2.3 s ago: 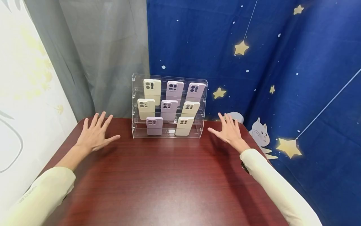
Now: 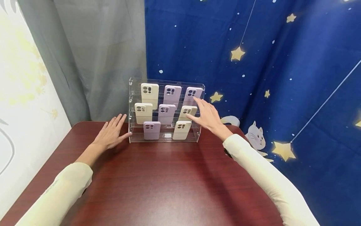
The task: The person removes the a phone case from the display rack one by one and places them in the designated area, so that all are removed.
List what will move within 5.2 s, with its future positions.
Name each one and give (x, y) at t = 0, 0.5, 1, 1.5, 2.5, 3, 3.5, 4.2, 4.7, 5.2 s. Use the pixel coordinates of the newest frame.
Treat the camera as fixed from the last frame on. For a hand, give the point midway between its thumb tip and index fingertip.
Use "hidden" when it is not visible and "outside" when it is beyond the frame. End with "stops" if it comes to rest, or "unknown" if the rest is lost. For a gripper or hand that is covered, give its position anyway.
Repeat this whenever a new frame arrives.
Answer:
right hand: (187, 106) (182, 104) (176, 101) (172, 99) (166, 96) (163, 94) (162, 93) (158, 93) (155, 90) (153, 89)

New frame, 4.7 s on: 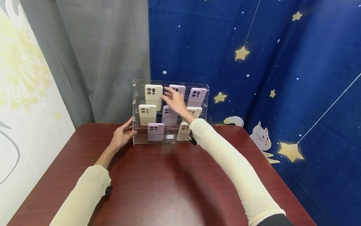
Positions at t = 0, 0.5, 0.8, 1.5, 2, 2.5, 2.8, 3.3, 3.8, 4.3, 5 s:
cream phone case: (153, 95) (153, 96) (153, 96) (154, 93) (155, 90) (159, 88) (158, 88) (158, 91) (160, 89) (157, 99) (153, 111)
right hand: (159, 91) (157, 90) (157, 90) (159, 87) (160, 83) (164, 80) (164, 80) (164, 83) (167, 82) (164, 90) (159, 101)

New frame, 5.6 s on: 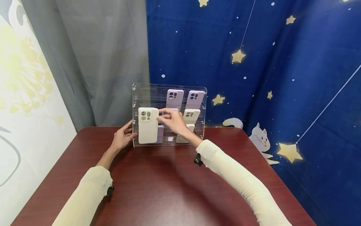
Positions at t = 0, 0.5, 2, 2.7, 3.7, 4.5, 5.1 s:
cream phone case: (148, 126) (145, 134) (142, 152) (141, 157) stops
right hand: (153, 115) (150, 123) (146, 140) (146, 145) (145, 148) stops

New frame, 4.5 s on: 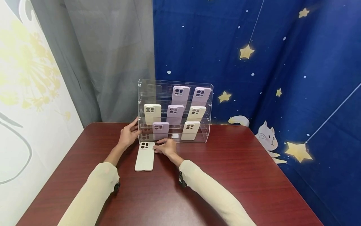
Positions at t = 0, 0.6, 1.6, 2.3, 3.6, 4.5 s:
right hand: (151, 145) (151, 146) (154, 135) (157, 126) (167, 111) (176, 102)

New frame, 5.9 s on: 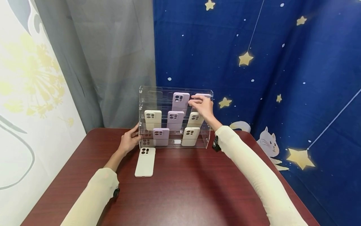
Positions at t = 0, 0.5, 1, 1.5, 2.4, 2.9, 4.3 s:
right hand: (187, 99) (186, 100) (184, 99) (185, 99) (186, 94) (186, 91) (183, 91)

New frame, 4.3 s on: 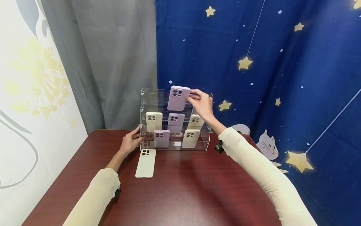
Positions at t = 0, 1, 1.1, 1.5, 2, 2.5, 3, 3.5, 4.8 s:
lavender phone case: (178, 99) (177, 102) (177, 104) (176, 107) (174, 114) (173, 121) (171, 129) (169, 136) (167, 150)
right hand: (184, 94) (183, 98) (183, 99) (182, 102) (180, 108) (179, 116) (177, 123) (176, 129) (173, 141)

